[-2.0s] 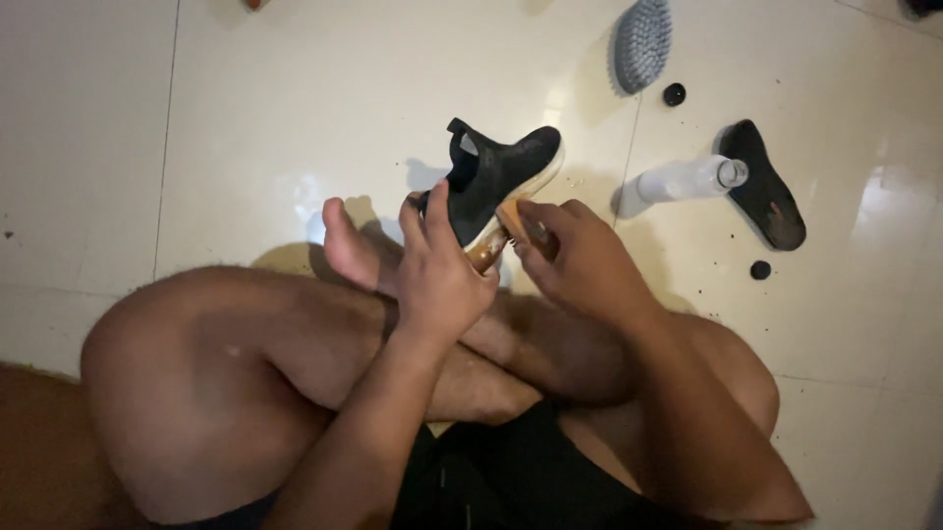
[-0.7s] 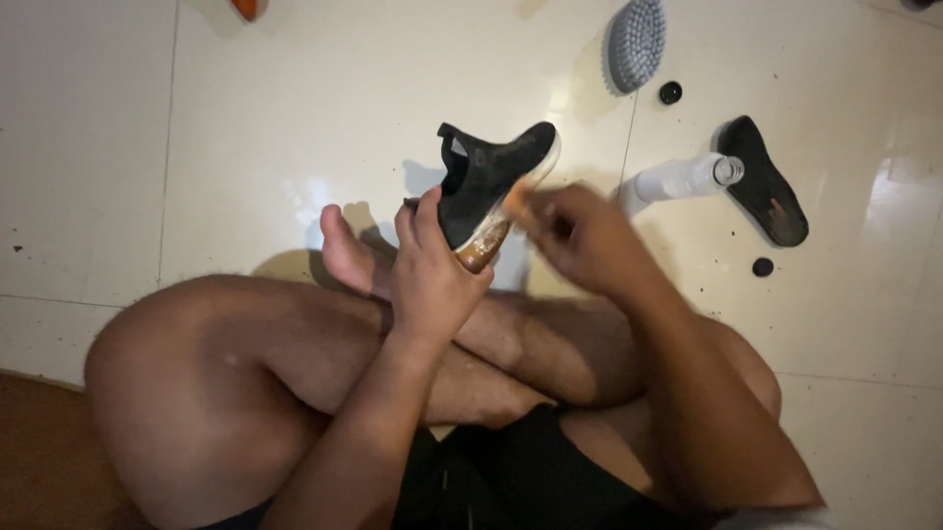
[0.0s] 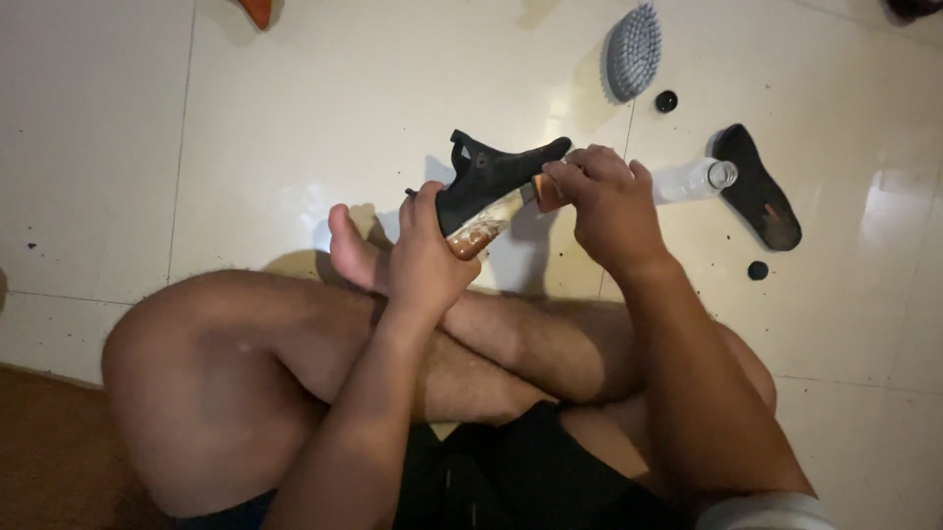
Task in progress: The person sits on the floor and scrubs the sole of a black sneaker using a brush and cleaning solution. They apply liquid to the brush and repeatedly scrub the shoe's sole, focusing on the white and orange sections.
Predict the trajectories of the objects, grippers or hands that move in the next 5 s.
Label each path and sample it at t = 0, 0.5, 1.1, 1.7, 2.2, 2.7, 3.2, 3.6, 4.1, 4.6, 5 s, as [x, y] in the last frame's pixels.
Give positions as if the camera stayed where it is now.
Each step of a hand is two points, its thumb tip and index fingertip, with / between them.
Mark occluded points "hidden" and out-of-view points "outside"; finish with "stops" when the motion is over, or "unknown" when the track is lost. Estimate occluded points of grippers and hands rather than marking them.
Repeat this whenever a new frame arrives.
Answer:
black sneaker with white and orange sole: [491, 190] [491, 191] [485, 189] [483, 190] [482, 189] [491, 191] [476, 176] [484, 174] stops
wooden shoe brush: [551, 188] [548, 177] [537, 180] [535, 184] [551, 177] [565, 162] [517, 192] [541, 173] [569, 154] [549, 171] [539, 180]
left hand: [472, 253]/[436, 183] [471, 259]/[441, 182] [471, 259]/[436, 187] [470, 261]/[435, 188] [463, 258]/[432, 185] [472, 263]/[441, 187] [452, 244]/[430, 171] [456, 243]/[430, 174] stops
right hand: [576, 189]/[551, 176] [557, 188]/[533, 168] [513, 214]/[517, 188] [507, 209]/[501, 189] [521, 206]/[535, 207] [560, 172]/[557, 136] [489, 235]/[483, 196] [504, 211]/[504, 185] [566, 162]/[572, 125] [522, 207]/[517, 173] [515, 221]/[505, 184]

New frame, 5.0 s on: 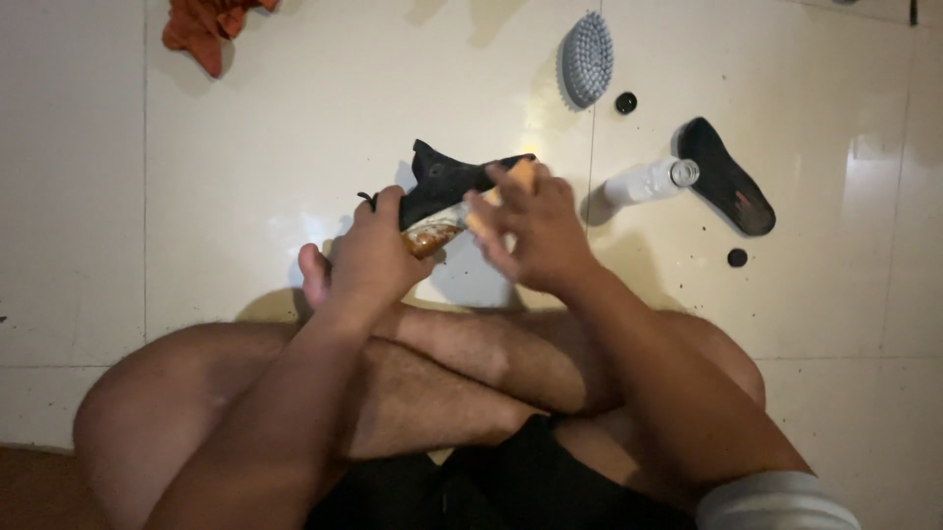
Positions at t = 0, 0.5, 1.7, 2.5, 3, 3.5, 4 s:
black sneaker with white and orange sole: [449, 194] [450, 194] [450, 186] [449, 189] [463, 182] [469, 182] [466, 191]
wooden shoe brush: [502, 197] [510, 185] [555, 160] [472, 214] [455, 224] [465, 230] [502, 195]
left hand: [430, 264]/[399, 197] [422, 266]/[397, 196] [406, 262]/[390, 196] [412, 257]/[399, 193] [434, 264]/[410, 192] [446, 259]/[417, 185] [467, 248]/[413, 167]
right hand: [484, 240]/[470, 205] [485, 210]/[486, 203] [543, 167]/[546, 150] [451, 253]/[439, 210] [428, 258]/[432, 200] [472, 242]/[469, 211] [485, 226]/[504, 170]

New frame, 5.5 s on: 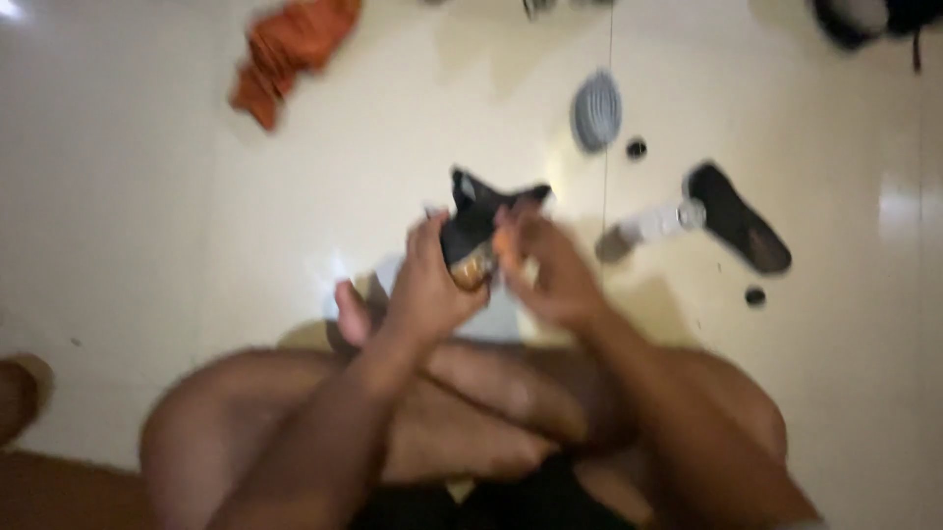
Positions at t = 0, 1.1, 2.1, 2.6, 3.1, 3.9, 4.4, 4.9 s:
wooden shoe brush: [513, 240] [516, 229] [534, 219] [549, 233] [531, 265] [523, 264] [543, 229] [562, 206]
right hand: [505, 267]/[492, 231] [506, 258]/[494, 204] [515, 246]/[505, 201] [540, 250]/[533, 220] [533, 287]/[502, 244] [522, 296]/[491, 257] [528, 246]/[545, 215] [548, 216]/[566, 183]

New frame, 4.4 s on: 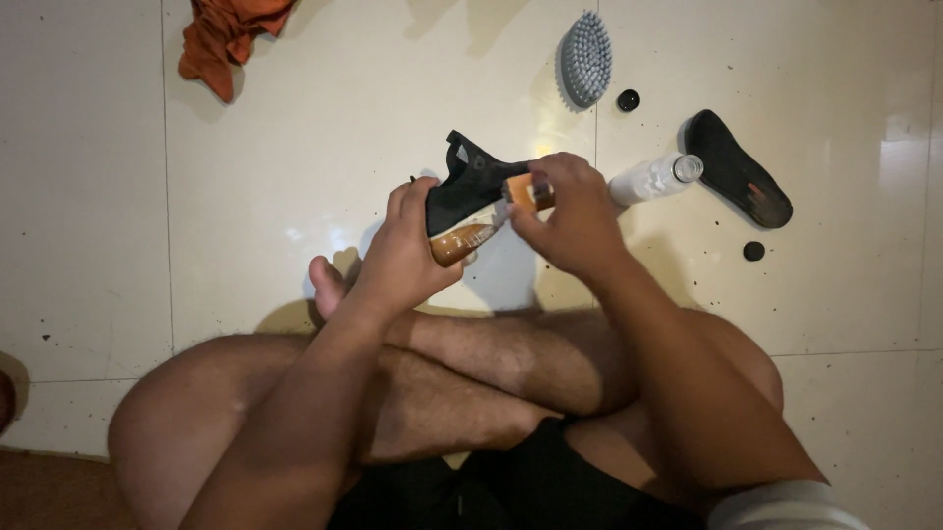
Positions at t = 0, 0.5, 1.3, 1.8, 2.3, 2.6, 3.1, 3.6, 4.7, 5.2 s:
black sneaker with white and orange sole: [474, 197] [469, 195] [460, 197] [456, 198] [453, 210] [477, 312] outside outside [474, 274] [473, 247]
wooden shoe brush: [529, 193] [549, 167] [496, 211] [488, 216] [542, 180] [666, 313] outside outside [570, 282] [514, 264]
left hand: [459, 261]/[435, 179] [458, 259]/[425, 181] [450, 264]/[416, 187] [444, 270]/[414, 189] [443, 289]/[396, 201] [438, 387]/[390, 275] outside/[311, 521] outside/[371, 511] [442, 337]/[439, 248] [436, 306]/[429, 227]
right hand: [514, 213]/[530, 178] [534, 178]/[552, 141] [481, 228]/[475, 196] [476, 237]/[465, 190] [555, 167]/[551, 144] [753, 317]/[676, 263] outside outside [587, 285]/[593, 256] [490, 283]/[518, 229]

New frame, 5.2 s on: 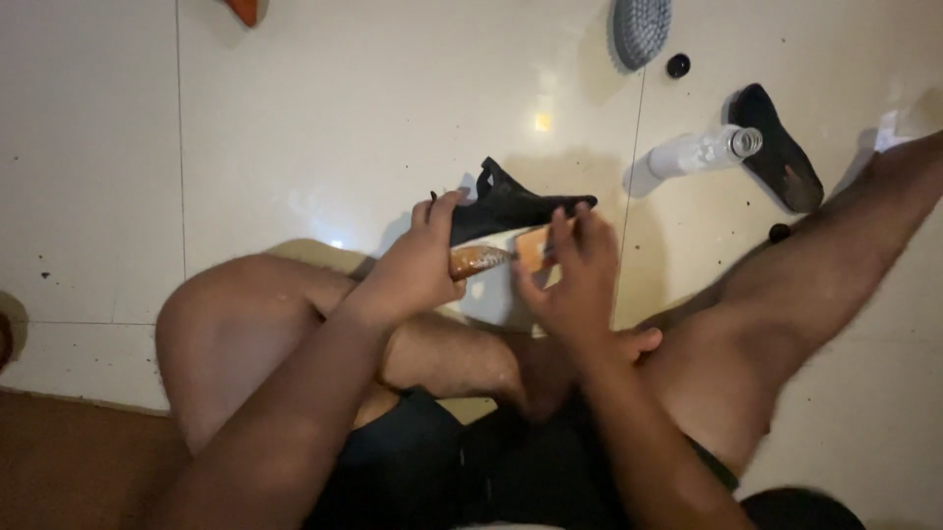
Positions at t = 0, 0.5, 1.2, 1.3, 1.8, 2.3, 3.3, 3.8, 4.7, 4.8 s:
black sneaker with white and orange sole: [505, 222] [500, 213] [501, 204] [504, 206] [504, 206] [506, 207] [508, 208] [506, 210] [517, 212] [518, 205]
wooden shoe brush: [547, 243] [552, 218] [582, 202] [598, 197] [590, 195] [611, 197] [614, 196] [605, 200] [565, 216] [536, 249]
left hand: [462, 281]/[459, 196] [467, 271]/[463, 194] [458, 272]/[456, 196] [459, 272]/[457, 195] [463, 274]/[460, 195] [459, 269]/[455, 194] [454, 270]/[454, 192] [459, 270]/[454, 193] [498, 273]/[474, 185] [508, 284]/[474, 185]
right hand: [519, 261]/[556, 207] [530, 235]/[552, 189] [556, 225]/[566, 188] [579, 210]/[599, 173] [558, 214]/[578, 176] [592, 207]/[613, 173] [606, 205]/[625, 175] [583, 207]/[597, 174] [534, 240]/[555, 195] [511, 268]/[530, 215]

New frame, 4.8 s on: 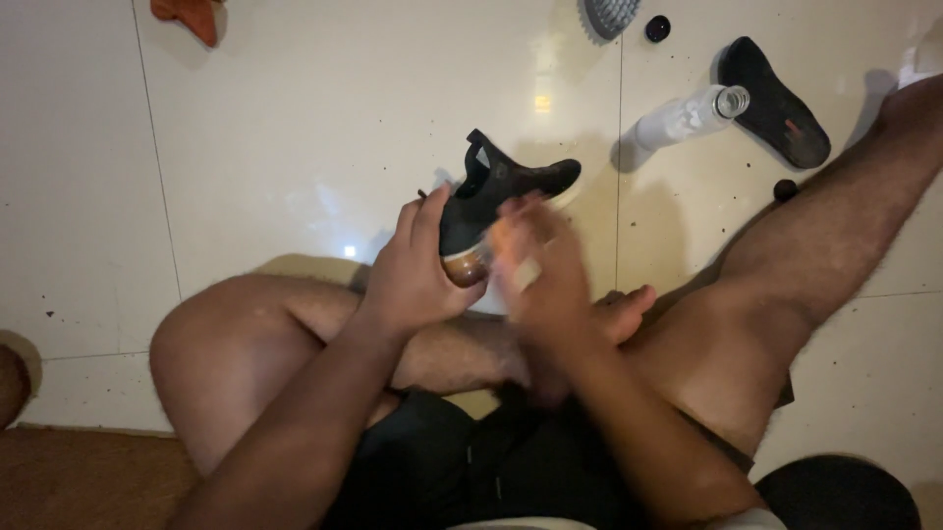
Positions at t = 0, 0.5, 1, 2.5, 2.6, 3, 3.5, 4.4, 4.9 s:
black sneaker with white and orange sole: [492, 199] [494, 196] [488, 196] [475, 196] [471, 200] [466, 201] [465, 199] [477, 201] [477, 203]
wooden shoe brush: [516, 241] [491, 263] [515, 247] [520, 221] [503, 227] [513, 217] [521, 206] [472, 246] [503, 226]
left hand: [491, 280]/[445, 184] [487, 286]/[444, 189] [473, 281]/[442, 187] [461, 263]/[426, 180] [454, 266]/[426, 179] [453, 265]/[421, 180] [449, 265]/[418, 180] [449, 271]/[424, 189] [456, 274]/[427, 192]
right hand: [494, 263]/[504, 208] [472, 297]/[474, 244] [483, 285]/[484, 232] [548, 202]/[518, 198] [482, 257]/[472, 219] [492, 251]/[480, 218] [493, 234]/[490, 205] [450, 260]/[458, 213] [484, 247]/[484, 202]

